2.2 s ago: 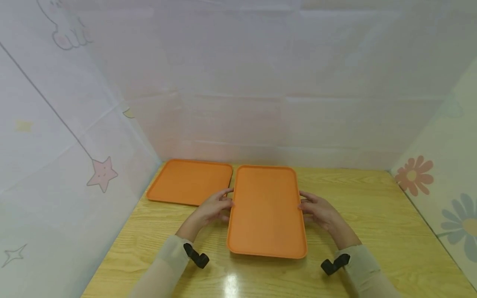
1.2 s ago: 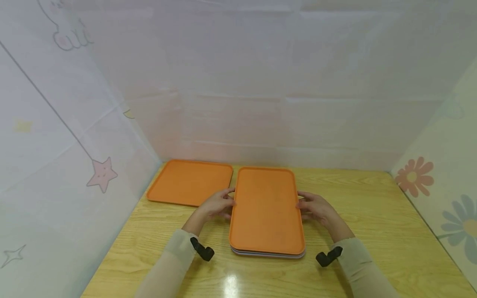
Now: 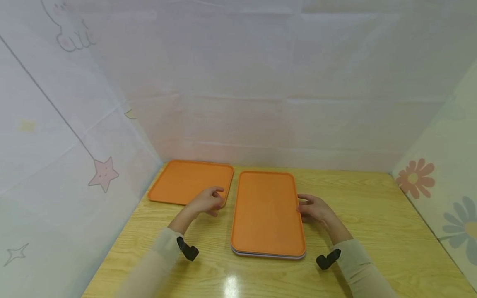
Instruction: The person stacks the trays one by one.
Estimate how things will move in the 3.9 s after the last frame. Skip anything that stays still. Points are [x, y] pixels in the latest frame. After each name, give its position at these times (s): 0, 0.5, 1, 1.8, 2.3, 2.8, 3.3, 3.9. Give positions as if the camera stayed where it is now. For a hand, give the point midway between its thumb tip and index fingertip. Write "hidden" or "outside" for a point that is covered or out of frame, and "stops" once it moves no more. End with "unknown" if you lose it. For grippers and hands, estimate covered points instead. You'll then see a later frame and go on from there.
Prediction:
left hand: [217, 195] [184, 182] [163, 176] [159, 181] [156, 185] [149, 195] [147, 192] [139, 186]

